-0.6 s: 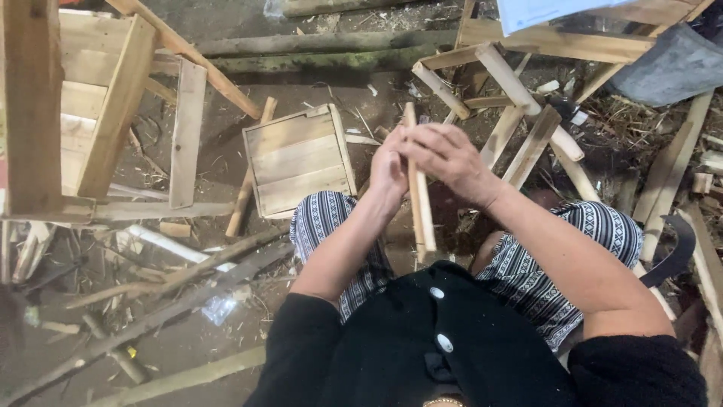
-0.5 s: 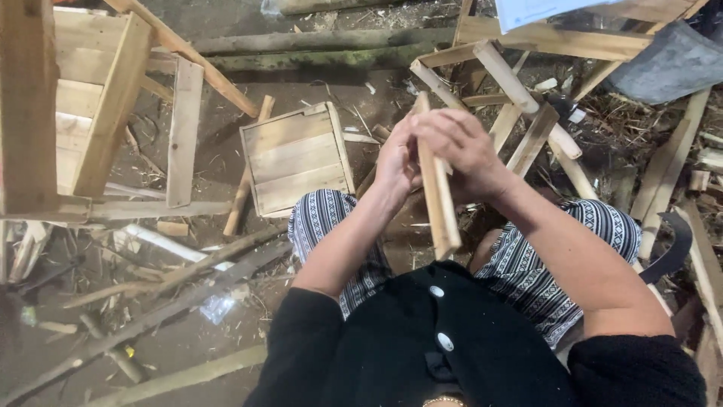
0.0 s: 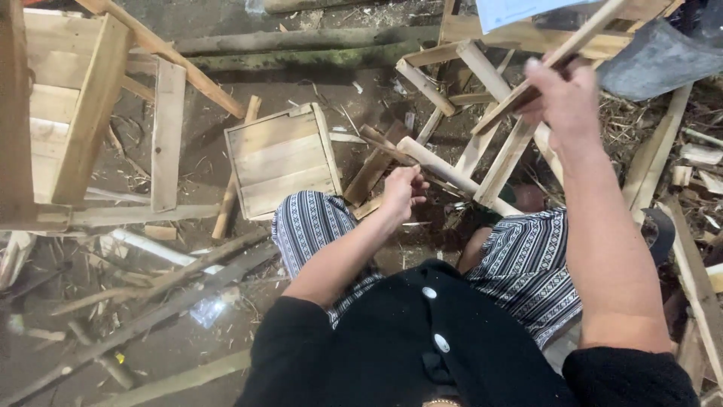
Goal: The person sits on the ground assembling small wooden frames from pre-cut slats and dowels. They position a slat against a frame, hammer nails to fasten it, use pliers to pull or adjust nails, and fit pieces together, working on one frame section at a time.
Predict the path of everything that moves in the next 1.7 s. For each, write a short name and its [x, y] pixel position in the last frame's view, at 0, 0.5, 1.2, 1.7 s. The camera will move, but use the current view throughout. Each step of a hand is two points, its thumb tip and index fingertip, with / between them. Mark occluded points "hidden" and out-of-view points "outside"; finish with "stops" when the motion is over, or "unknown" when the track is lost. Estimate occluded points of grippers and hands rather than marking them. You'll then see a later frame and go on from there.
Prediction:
flat wooden slat: [550, 66] [481, 112] [468, 109] [460, 107]
left hand: [414, 168]/[418, 172] [426, 171]/[425, 158] [427, 159]/[424, 154] [427, 162]/[422, 156]
right hand: [532, 63]/[539, 60] [464, 113]/[487, 115] [449, 117]/[475, 118] [444, 114]/[472, 116]

